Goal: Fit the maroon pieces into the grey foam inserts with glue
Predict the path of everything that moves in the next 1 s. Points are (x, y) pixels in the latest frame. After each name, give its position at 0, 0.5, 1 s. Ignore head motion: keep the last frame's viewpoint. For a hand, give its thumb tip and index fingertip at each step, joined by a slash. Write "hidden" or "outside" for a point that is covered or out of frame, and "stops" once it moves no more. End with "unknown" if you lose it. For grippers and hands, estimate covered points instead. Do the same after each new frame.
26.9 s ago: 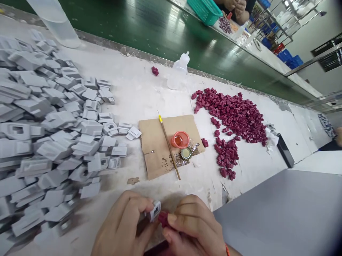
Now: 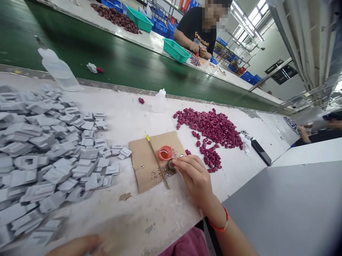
maroon piece: hidden (164, 223) (153, 225)
right hand: (178, 164)/(170, 162) (173, 229)/(170, 216) (167, 233)/(155, 223)

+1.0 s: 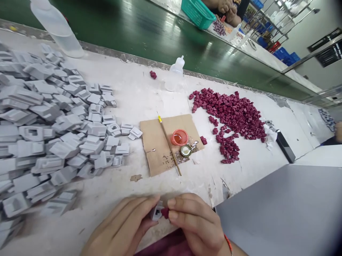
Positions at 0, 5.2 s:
right hand: (180, 222)/(170, 214) (170, 239)/(162, 218)

